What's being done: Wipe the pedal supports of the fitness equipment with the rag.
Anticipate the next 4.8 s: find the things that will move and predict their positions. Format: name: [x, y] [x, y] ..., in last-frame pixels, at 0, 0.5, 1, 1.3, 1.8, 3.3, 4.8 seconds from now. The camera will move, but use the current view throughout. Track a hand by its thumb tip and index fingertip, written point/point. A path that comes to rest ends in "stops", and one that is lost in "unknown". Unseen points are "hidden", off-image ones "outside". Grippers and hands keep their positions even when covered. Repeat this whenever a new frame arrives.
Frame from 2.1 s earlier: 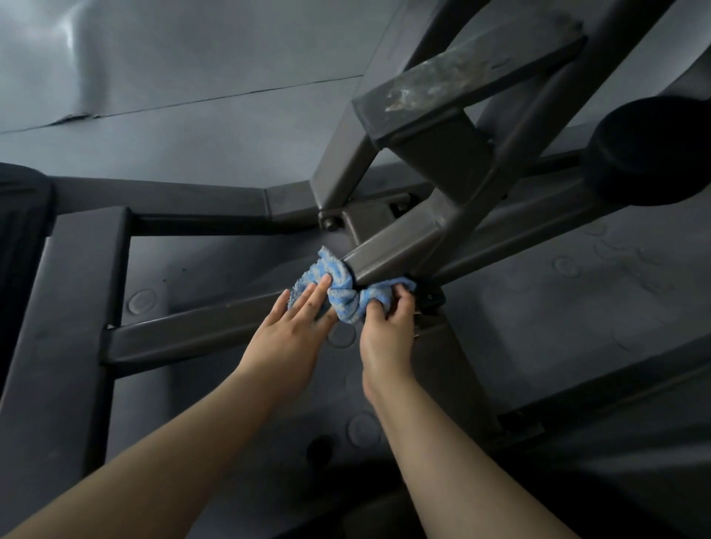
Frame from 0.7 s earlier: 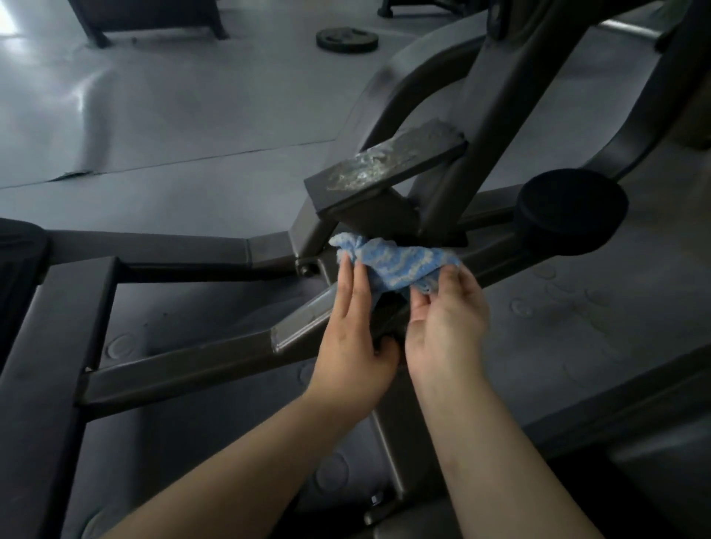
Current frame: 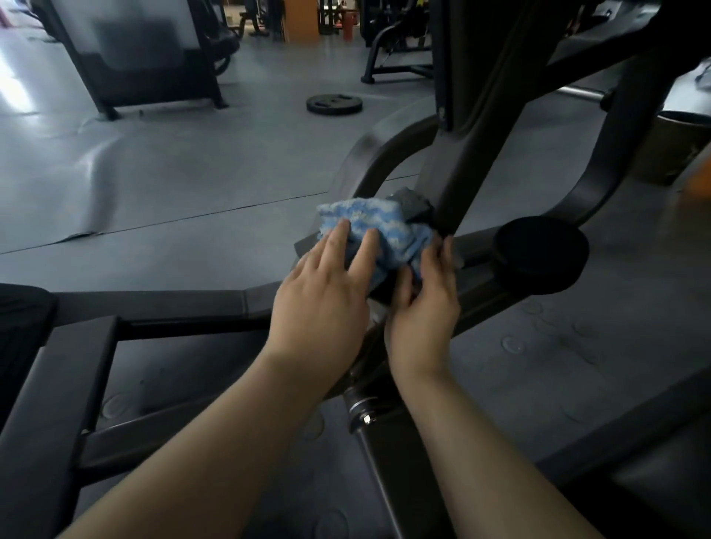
blue and white striped rag: [378, 229] [362, 293] [371, 311] [384, 297] [403, 246] [421, 250] [520, 79]
left hand: [365, 282]/[369, 210] [321, 312]/[324, 280] [340, 355]/[330, 284] [351, 340]/[337, 265] [367, 293]/[387, 234] [387, 288]/[421, 244] [473, 121]/[544, 38]
right hand: [403, 262]/[423, 231] [373, 321]/[393, 298] [377, 332]/[385, 338] [444, 294]/[439, 287] [413, 254]/[452, 200] [433, 244]/[479, 188] [474, 122]/[555, 24]

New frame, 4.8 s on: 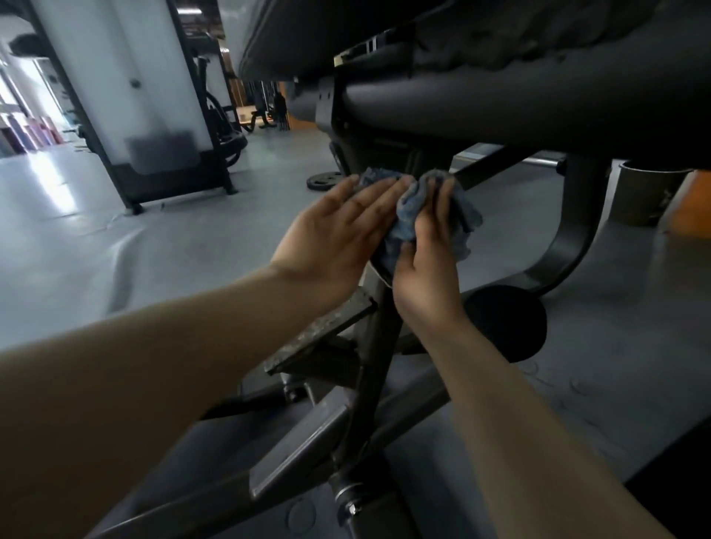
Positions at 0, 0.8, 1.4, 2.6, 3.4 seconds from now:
blue and white striped rag: [413, 211] [404, 182] [382, 224] [464, 131] outside
left hand: [380, 245]/[417, 189] [354, 215]/[397, 170] [359, 244]/[351, 154] [504, 210]/[472, 74] [648, 241]/outside
right hand: [394, 236]/[430, 173] [397, 193]/[428, 128] [404, 251]/[408, 237] [572, 98]/[464, 129] unknown

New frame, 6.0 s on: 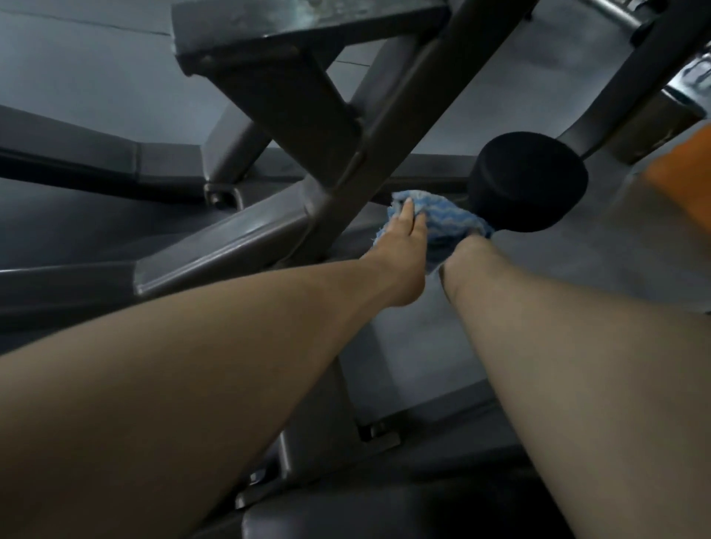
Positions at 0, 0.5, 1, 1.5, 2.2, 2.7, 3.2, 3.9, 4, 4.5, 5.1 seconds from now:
blue and white striped rag: hidden [449, 217] [442, 221] [436, 225] [424, 234] [423, 235] [349, 274] [309, 320] [309, 336] [274, 329] [256, 322]

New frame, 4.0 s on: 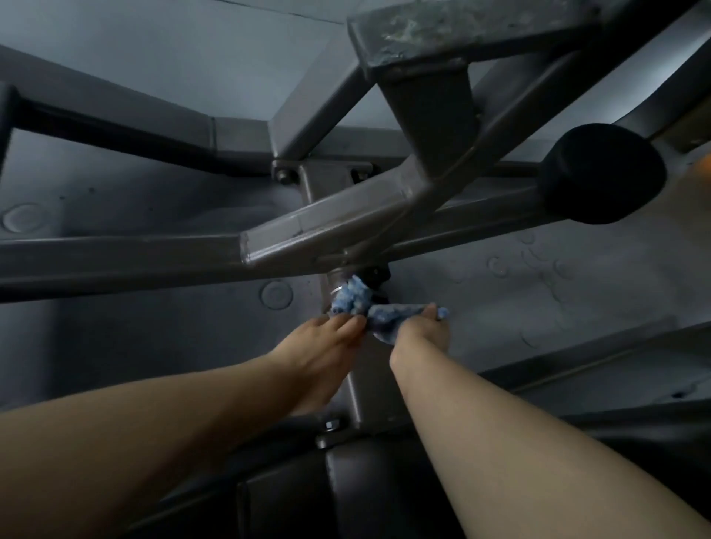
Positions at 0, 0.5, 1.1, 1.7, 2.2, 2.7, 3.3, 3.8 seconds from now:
blue and white striped rag: [378, 311] [343, 303] [334, 296] [469, 234] [624, 130] [572, 160] [581, 152] [635, 150]
left hand: [347, 359]/[373, 315] [307, 348]/[328, 297] [300, 321]/[321, 275] [411, 278]/[436, 222] [566, 204]/[570, 160] [581, 223]/[560, 162] [554, 207]/[556, 196] [566, 194]/[559, 161]
right hand: [430, 304]/[418, 312] [354, 288]/[361, 288] [353, 298]/[349, 289] [508, 229]/[499, 234] [666, 86]/[684, 86] [562, 134]/[576, 127] [563, 196]/[544, 168] [652, 160]/[634, 131]

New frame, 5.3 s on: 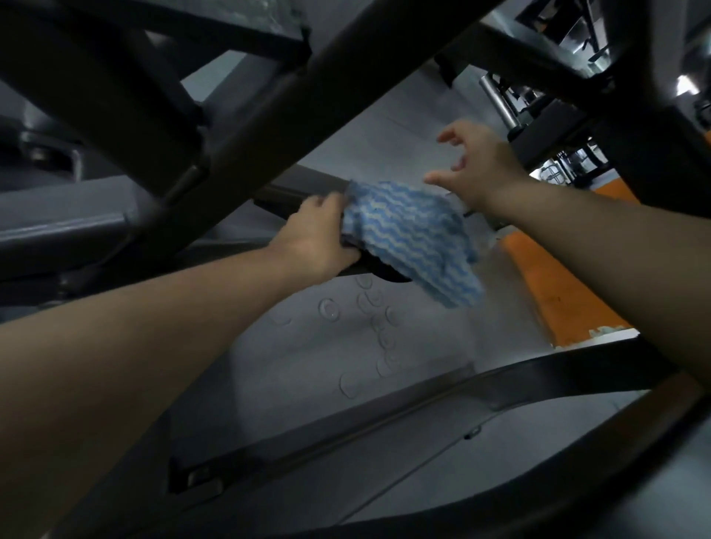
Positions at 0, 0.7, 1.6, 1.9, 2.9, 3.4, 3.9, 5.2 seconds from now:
blue and white striped rag: [411, 236] [393, 225] [405, 244] [406, 231] [391, 208] [382, 194] [385, 212] [348, 258]
left hand: [359, 248]/[346, 200] [310, 257]/[328, 242] [303, 264]/[326, 245] [303, 261]/[327, 244] [282, 278]/[307, 244] [272, 281]/[291, 237] [277, 297]/[303, 237] [247, 302]/[285, 265]
right hand: [421, 174]/[432, 148] [348, 211]/[351, 213] [343, 198]/[358, 207] [400, 178]/[401, 202] unknown

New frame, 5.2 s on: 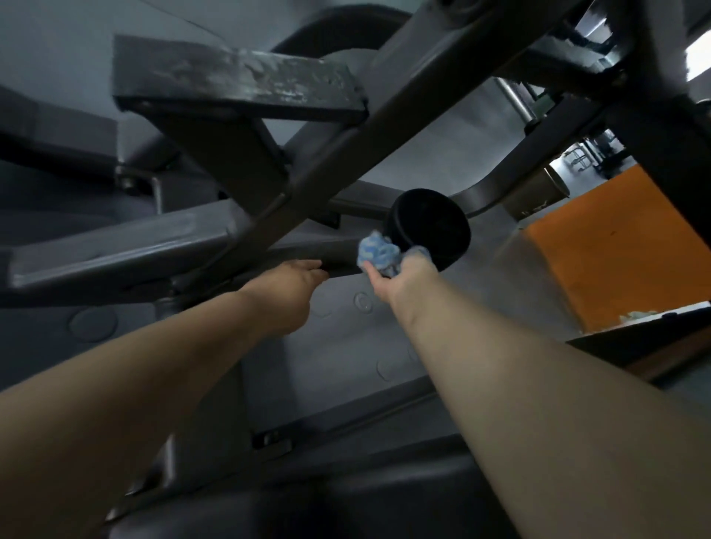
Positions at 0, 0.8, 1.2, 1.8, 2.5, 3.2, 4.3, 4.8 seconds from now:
blue and white striped rag: [383, 255] [191, 347] [164, 357] [116, 371] [103, 380] [135, 388] [211, 376] [206, 419]
left hand: [304, 294]/[331, 263] [164, 371]/[146, 285] [127, 397]/[121, 382] outside [97, 394]/[74, 356] [123, 381]/[134, 348] [184, 356]/[167, 361] [190, 403]/[161, 409]
right hand: [391, 251]/[381, 263] [176, 357]/[178, 296] [171, 397]/[147, 329] [209, 359]/[217, 314] [112, 349]/[115, 339] [202, 355]/[190, 362] [208, 343]/[216, 350] [204, 395]/[241, 369]

